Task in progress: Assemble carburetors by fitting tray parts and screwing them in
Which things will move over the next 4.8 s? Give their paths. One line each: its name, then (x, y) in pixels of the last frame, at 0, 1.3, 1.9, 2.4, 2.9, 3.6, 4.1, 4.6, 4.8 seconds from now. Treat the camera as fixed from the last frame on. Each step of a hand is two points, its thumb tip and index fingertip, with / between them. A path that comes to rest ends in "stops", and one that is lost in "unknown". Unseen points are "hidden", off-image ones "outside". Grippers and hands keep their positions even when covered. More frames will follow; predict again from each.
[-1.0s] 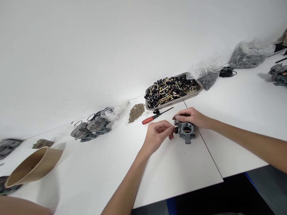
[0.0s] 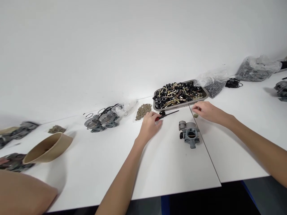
red-handled screwdriver: (162, 116) (127, 113) (131, 113) (131, 114) (129, 113) (128, 112) (131, 111) (151, 114) (153, 115)
round brass valve plate: (196, 115) hidden (187, 121) (190, 133) (190, 132) (191, 134) stops
small brass screw: hidden hidden hidden hidden hidden hidden (158, 110) (181, 117) (183, 118)
left hand: (160, 120)/(162, 116) (121, 109)/(121, 112) (125, 109)/(125, 112) (126, 109)/(126, 112) (123, 109)/(123, 112) (121, 109)/(121, 112) (122, 106)/(124, 110) (141, 109)/(147, 112) (143, 110)/(148, 113)
right hand: (191, 110)/(192, 114) (184, 119)/(185, 119) (187, 119)/(186, 118) (189, 135)/(189, 135) (187, 133)/(188, 133) (182, 122)/(181, 121) (182, 114)/(182, 115) (179, 121)/(181, 117) (180, 121)/(181, 119)

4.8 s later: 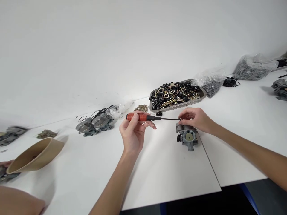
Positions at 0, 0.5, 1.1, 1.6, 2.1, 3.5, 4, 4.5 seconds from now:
red-handled screwdriver: (149, 118) (146, 117) (145, 117) (145, 117) (160, 86) hidden hidden hidden
small brass screw: (181, 119) (180, 115) (179, 114) (180, 115) (188, 99) hidden hidden hidden
left hand: (138, 112)/(144, 115) (132, 112)/(140, 114) (132, 114)/(140, 114) (136, 114)/(140, 113) (157, 75)/(155, 82) unknown
right hand: (178, 123)/(179, 120) (181, 116)/(180, 115) (181, 115)/(180, 114) (182, 115)/(180, 112) (190, 104)/(192, 98) (174, 137)/(172, 135) (174, 131)/(174, 133) (192, 151)/(174, 138)

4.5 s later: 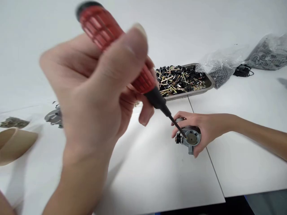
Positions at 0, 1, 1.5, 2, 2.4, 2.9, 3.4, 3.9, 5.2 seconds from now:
right hand: (195, 159)/(173, 140) (196, 160)/(175, 140) (201, 157)/(176, 133) unknown

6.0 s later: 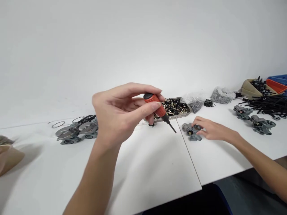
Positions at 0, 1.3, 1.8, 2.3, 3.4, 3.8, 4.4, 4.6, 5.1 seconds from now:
gray metal carburetor: (192, 131) (225, 111) stops
gray metal carburetor: (89, 129) hidden (114, 126) (184, 143) (179, 146) stops
red-handled screwdriver: (161, 113) (163, 131) stops
brass shaft with black lever: hidden hidden hidden hidden hidden hidden (153, 115) (150, 119) (142, 121)
right hand: (198, 132)/(192, 129) (188, 122)/(184, 119) (188, 124)/(183, 123) (188, 122)/(185, 121) (163, 113)/(163, 113) (164, 112)/(161, 111) (157, 112)/(158, 113) (153, 119)/(153, 119) (156, 113)/(153, 112)

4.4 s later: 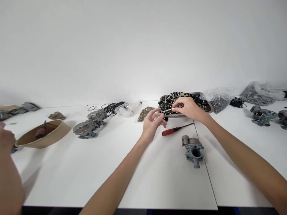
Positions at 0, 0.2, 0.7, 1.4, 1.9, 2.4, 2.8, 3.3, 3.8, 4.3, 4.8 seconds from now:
brass shaft with black lever: (167, 110) (164, 116) (156, 116) (162, 120) (167, 122) (174, 131) (175, 148) (176, 149) (177, 150) (181, 153) (183, 155)
left hand: (165, 114)/(162, 110) (162, 112)/(159, 113) (157, 111)/(154, 113) (162, 114)/(160, 116) (170, 120)/(169, 118) (177, 128)/(175, 123) (174, 147)/(175, 141) (173, 151)/(173, 144) (177, 154)/(172, 145) (176, 153)/(172, 150) (181, 156)/(171, 149)
right hand: (172, 108)/(173, 109) (167, 116)/(167, 116) (171, 109)/(168, 107) (170, 121)/(165, 119) (172, 122)/(163, 120) (185, 135)/(181, 139) (185, 138)/(181, 139) stops

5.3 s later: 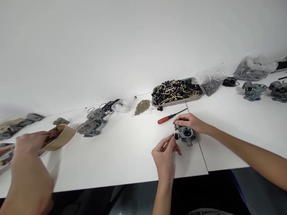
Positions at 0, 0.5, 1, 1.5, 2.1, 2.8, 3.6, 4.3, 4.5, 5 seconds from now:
red-handled screwdriver: (170, 117) (170, 117) (170, 117) (156, 110) (133, 108) (115, 108) (125, 106) stops
left hand: (176, 136)/(174, 135) (177, 136)/(177, 136) (164, 121)/(167, 118) (152, 105)/(151, 105) (124, 98)/(128, 102) (101, 101)/(107, 104) (116, 99)/(118, 103) stops
right hand: (175, 122)/(174, 125) (175, 122)/(174, 124) (175, 122)/(174, 125) (174, 122)/(174, 126) (182, 149)/(175, 138) (183, 148)/(176, 138) (182, 146)/(176, 138) (196, 90)/(195, 92) (193, 96)/(194, 98) (190, 88)/(191, 90)

